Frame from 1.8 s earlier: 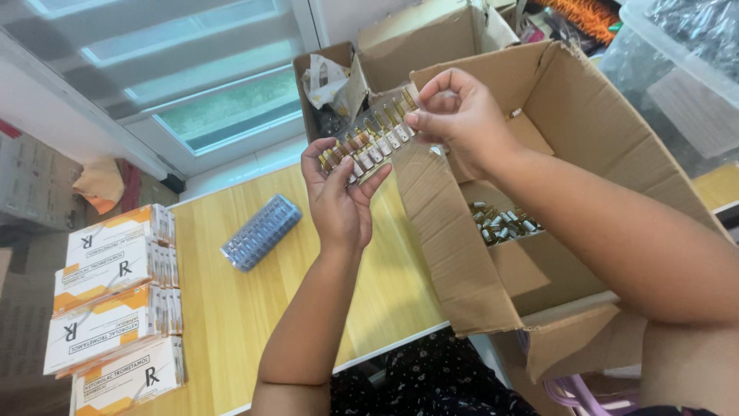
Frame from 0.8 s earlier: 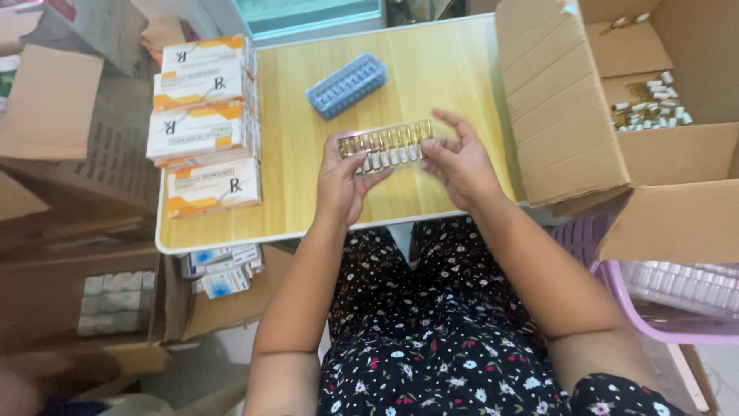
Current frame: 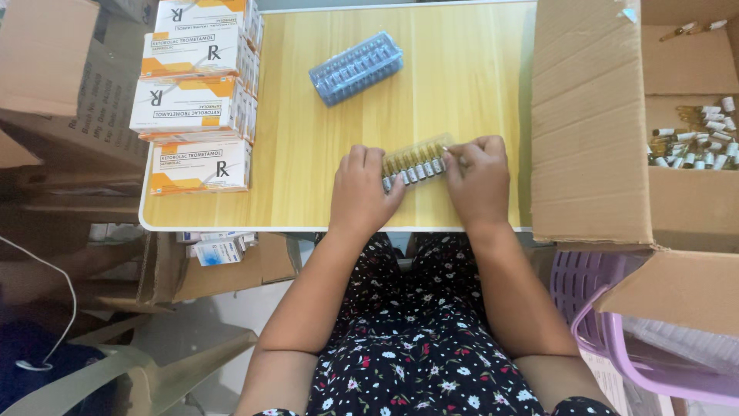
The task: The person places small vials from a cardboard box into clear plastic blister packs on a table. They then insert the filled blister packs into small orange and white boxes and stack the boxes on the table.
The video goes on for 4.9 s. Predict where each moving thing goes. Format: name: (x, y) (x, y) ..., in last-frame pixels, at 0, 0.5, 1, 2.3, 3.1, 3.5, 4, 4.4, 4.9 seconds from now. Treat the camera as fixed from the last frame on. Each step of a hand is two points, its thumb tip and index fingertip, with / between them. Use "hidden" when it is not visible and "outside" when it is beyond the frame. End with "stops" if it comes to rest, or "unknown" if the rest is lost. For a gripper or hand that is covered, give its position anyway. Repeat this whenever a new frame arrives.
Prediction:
clear blister pack filled with amber vials: (416, 163) (419, 162) (409, 165) (416, 160) (449, 139) stops
left hand: (399, 177)/(380, 156) (434, 209)/(427, 164) (452, 229)/(439, 171) (448, 228)/(438, 163) (561, 335)/(577, 326) (584, 374)/(603, 374) outside unknown
right hand: (448, 153)/(453, 147) (451, 149)/(461, 149) (453, 164)/(454, 156) (457, 181)/(460, 151) (583, 382)/(579, 366) outside (629, 399)/(634, 403) (604, 372)/(613, 375) (619, 358)/(636, 360)

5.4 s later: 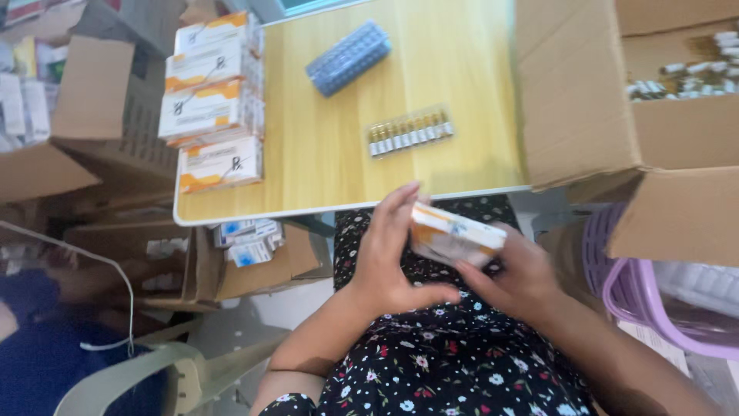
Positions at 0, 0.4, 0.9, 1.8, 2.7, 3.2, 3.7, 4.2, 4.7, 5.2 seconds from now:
clear blister pack filled with amber vials: (410, 132) (410, 132) (410, 132) (410, 132) (410, 132) (427, 131) (424, 123) (424, 123) (435, 136) (424, 151)
orange and white medicine box: (455, 236) (381, 205) (373, 211) (364, 210) (326, 203) (340, 176) (336, 177) (341, 175) (337, 197) (343, 196)
left hand: (456, 289)/(415, 191) (393, 237)/(347, 178) (397, 236)/(360, 189) (379, 236)/(329, 174) (346, 227)/(349, 165) (371, 190)/(339, 154) (376, 189)/(342, 189) (365, 194)/(369, 155) (358, 217)/(366, 153) (361, 215)/(364, 149)
right hand: (466, 272)/(478, 233) (401, 224)/(402, 187) (409, 192)/(403, 185) (412, 236)/(395, 207) (443, 146)/(449, 88) (457, 141)/(450, 103) (389, 192)/(398, 164) (394, 186)/(405, 151) (463, 150)/(444, 108) (461, 162)/(427, 125)

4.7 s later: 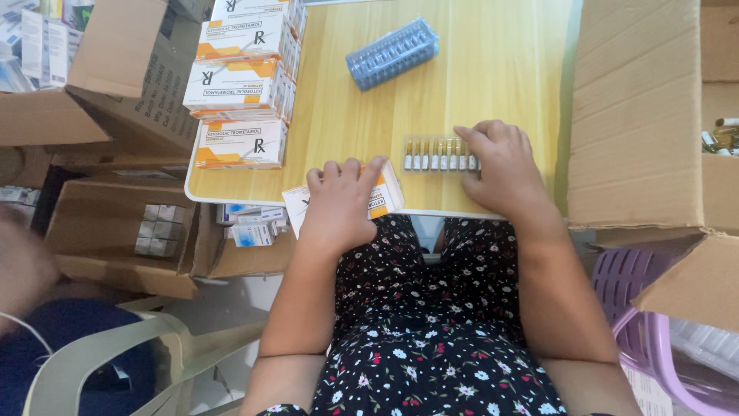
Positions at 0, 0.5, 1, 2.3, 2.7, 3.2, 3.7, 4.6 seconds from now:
clear blister pack filled with amber vials: (448, 154) (438, 167) (438, 183) hidden hidden hidden hidden hidden
orange and white medicine box: (341, 200) (346, 199) (359, 197) (443, 148) (434, 149) (434, 152) (431, 151) (444, 158)
left hand: (359, 223)/(377, 160) (361, 222)/(375, 155) (377, 219)/(393, 154) (425, 158)/(408, 134) (418, 153)/(393, 123) (421, 154)/(418, 121) (423, 158)/(420, 129) (421, 149)/(422, 140)
right hand: (473, 171)/(460, 128) (470, 183)/(444, 142) (471, 197)/(440, 155) (463, 100)/(471, 94) (463, 115)/(466, 113) (456, 131)/(465, 124) (440, 143)/(445, 139) (518, 183)/(520, 186)

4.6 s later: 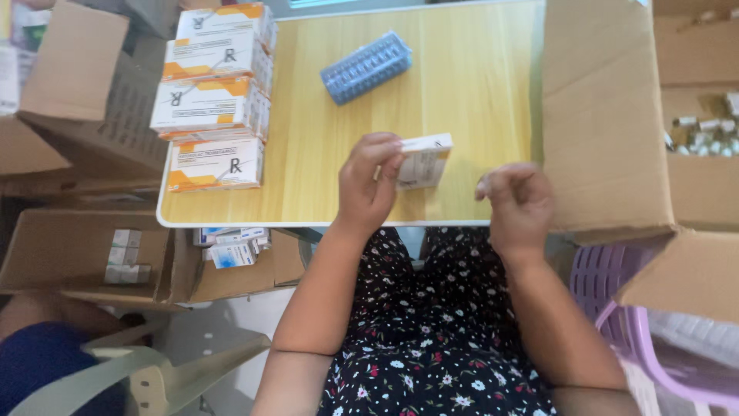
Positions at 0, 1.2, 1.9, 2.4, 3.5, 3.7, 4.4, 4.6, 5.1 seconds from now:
orange and white medicine box: (420, 161) (437, 141) (413, 150) (415, 151) (422, 163) (415, 167) (419, 164) (420, 162) (246, 161)
left hand: (397, 154)/(397, 146) (403, 130)/(400, 117) (391, 138)/(390, 128) (396, 139)/(393, 129) (398, 159)/(403, 150) (394, 157)/(400, 149) (409, 168)/(404, 150) (411, 167)/(406, 151) (216, 182)/(204, 188)
right hand: (492, 179)/(494, 182) outside (581, 357)/(588, 366) (553, 341)/(552, 340) (447, 144)/(450, 139) (444, 146)/(450, 144) (431, 160)/(443, 150) (431, 160)/(432, 153) (414, 185)/(422, 148)

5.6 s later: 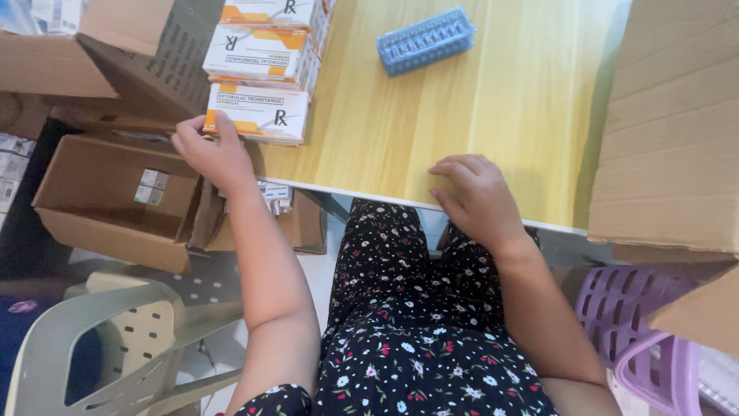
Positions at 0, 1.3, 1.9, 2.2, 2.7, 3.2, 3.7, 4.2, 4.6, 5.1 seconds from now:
left hand: (221, 115)/(204, 123) (621, 303)/(631, 300) (631, 324)/(647, 313) (538, 194)/(537, 170) (442, 55)/(427, 5) (442, 55)/(426, 32) (438, 41)/(425, 31) (439, 43)/(426, 31) (443, 40)/(435, 32) (440, 37)/(437, 29)
right hand: (434, 190)/(436, 172) outside outside (718, 279)/(721, 275) (643, 47)/(644, 6) unknown

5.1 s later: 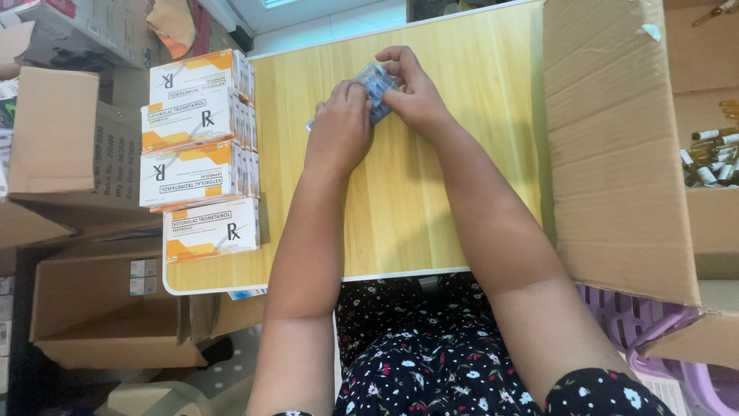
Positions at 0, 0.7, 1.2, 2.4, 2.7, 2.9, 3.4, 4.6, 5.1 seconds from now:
bluish stack of empty blister packs: (358, 99) (359, 103) (353, 106) (351, 102) (348, 102) (348, 104) (349, 101) (330, 99) (339, 102)
empty clear blister pack: hidden hidden hidden hidden hidden hidden (354, 85) (376, 76) (368, 106)
left hand: (368, 102)/(362, 94) (374, 104)/(367, 99) (373, 109)/(363, 100) (374, 96)/(367, 89) (375, 97)/(365, 90) (373, 97)/(364, 85) (326, 90)/(330, 82) (338, 99)/(325, 90) (342, 95)/(320, 63)
right hand: (384, 96)/(381, 60) (389, 93)/(384, 53) (386, 96)/(380, 58) (384, 88)/(397, 61) (382, 91)/(392, 59) (383, 90)/(391, 58) (375, 97)/(372, 77) (398, 81)/(390, 79) (431, 83)/(414, 58)

